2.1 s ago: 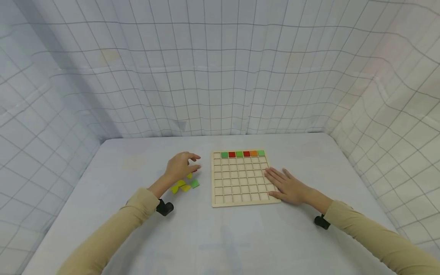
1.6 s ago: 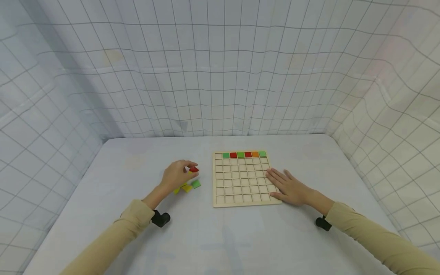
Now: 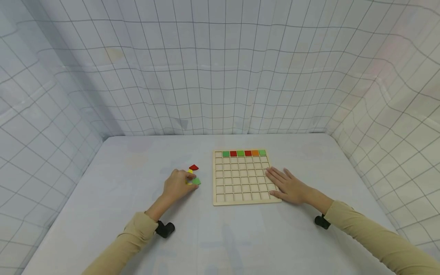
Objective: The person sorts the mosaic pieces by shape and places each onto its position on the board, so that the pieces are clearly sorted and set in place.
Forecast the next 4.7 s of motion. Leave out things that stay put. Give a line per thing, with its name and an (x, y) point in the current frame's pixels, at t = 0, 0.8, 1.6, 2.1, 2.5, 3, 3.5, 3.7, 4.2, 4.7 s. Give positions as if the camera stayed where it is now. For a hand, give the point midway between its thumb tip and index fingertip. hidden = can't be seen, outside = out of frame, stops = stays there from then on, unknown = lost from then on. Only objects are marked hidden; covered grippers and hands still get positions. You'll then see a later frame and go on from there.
light green square tile: (196, 181) (196, 182) (200, 177) (205, 171) (211, 164) (215, 160) (217, 155) stops
left hand: (191, 182) (191, 182) (194, 178) (199, 170) (205, 164) (209, 159) (211, 155) stops

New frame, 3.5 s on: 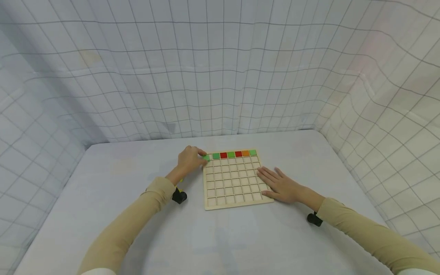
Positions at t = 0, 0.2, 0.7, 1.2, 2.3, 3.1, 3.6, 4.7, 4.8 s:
left hand: (200, 158) (201, 157) (202, 156) (203, 156) (200, 156) (184, 161) (178, 166) (177, 172) (177, 172)

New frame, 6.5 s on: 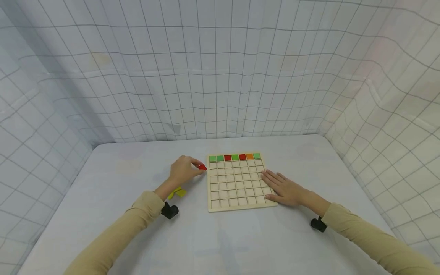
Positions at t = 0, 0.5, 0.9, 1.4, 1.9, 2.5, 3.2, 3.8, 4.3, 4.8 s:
red quarter-circle tile: (202, 167) (209, 165) (217, 165) (222, 165) (231, 164) (241, 162) (250, 160) (255, 159) (258, 161) (259, 161)
left hand: (197, 168) (204, 166) (211, 166) (216, 165) (225, 164) (235, 163) (244, 161) (248, 159) stops

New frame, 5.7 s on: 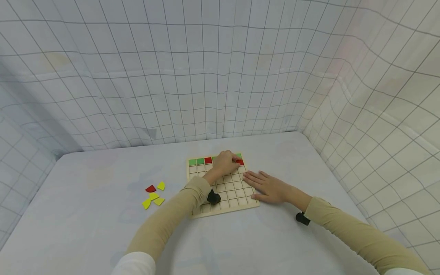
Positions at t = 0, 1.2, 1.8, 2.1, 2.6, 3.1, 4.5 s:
left hand: (233, 162) (233, 163) (225, 166) (217, 167) (200, 168) (185, 171) (154, 184)

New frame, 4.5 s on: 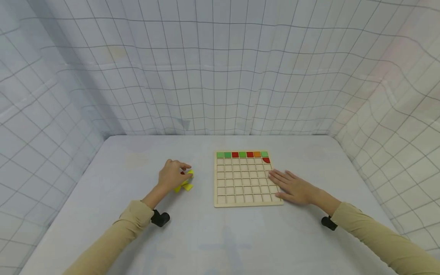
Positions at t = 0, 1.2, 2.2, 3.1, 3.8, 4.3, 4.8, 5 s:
yellow fan-shaped tile: (191, 174) (192, 171) (193, 169) (194, 169) (201, 167) (214, 164) (227, 161) (232, 161)
left hand: (185, 172) (188, 170) (187, 169) (188, 169) (195, 168) (208, 165) (222, 161) (226, 162)

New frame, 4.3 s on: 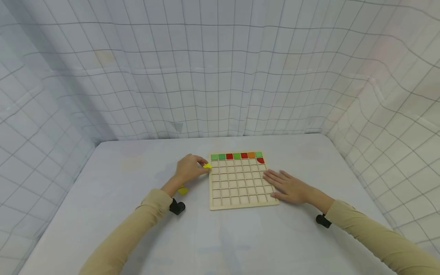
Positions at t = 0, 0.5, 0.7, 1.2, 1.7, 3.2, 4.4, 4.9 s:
yellow fan-shaped tile: (208, 166) (221, 163) (226, 162) (237, 161) (246, 160) (254, 160) stops
left hand: (202, 167) (215, 163) (220, 163) (231, 162) (239, 161) (247, 160) stops

